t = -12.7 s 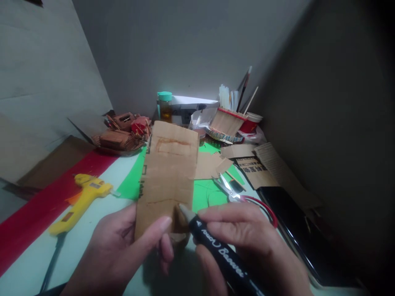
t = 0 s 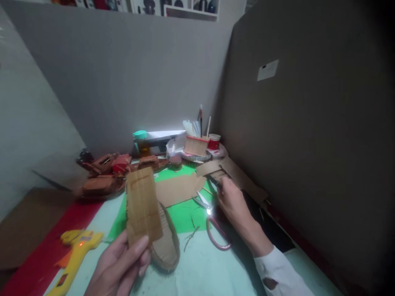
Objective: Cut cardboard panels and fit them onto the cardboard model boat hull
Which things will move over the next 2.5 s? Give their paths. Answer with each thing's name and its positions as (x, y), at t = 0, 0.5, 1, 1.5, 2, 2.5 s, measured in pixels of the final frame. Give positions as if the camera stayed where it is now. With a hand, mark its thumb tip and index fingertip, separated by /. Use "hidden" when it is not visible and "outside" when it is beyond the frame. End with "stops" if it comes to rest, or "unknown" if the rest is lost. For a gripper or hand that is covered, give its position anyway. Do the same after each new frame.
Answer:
rectangular brown cardboard piece: (143, 206) (137, 204) (153, 211) (136, 224) hidden hidden
left hand: (153, 236)/(146, 239) (150, 230)/(143, 216) (137, 227)/(148, 226) (151, 232)/(147, 226) unknown
right hand: (212, 189)/(214, 184) (192, 196)/(192, 196) (180, 218)/(193, 242) (184, 195)/(186, 215) unknown

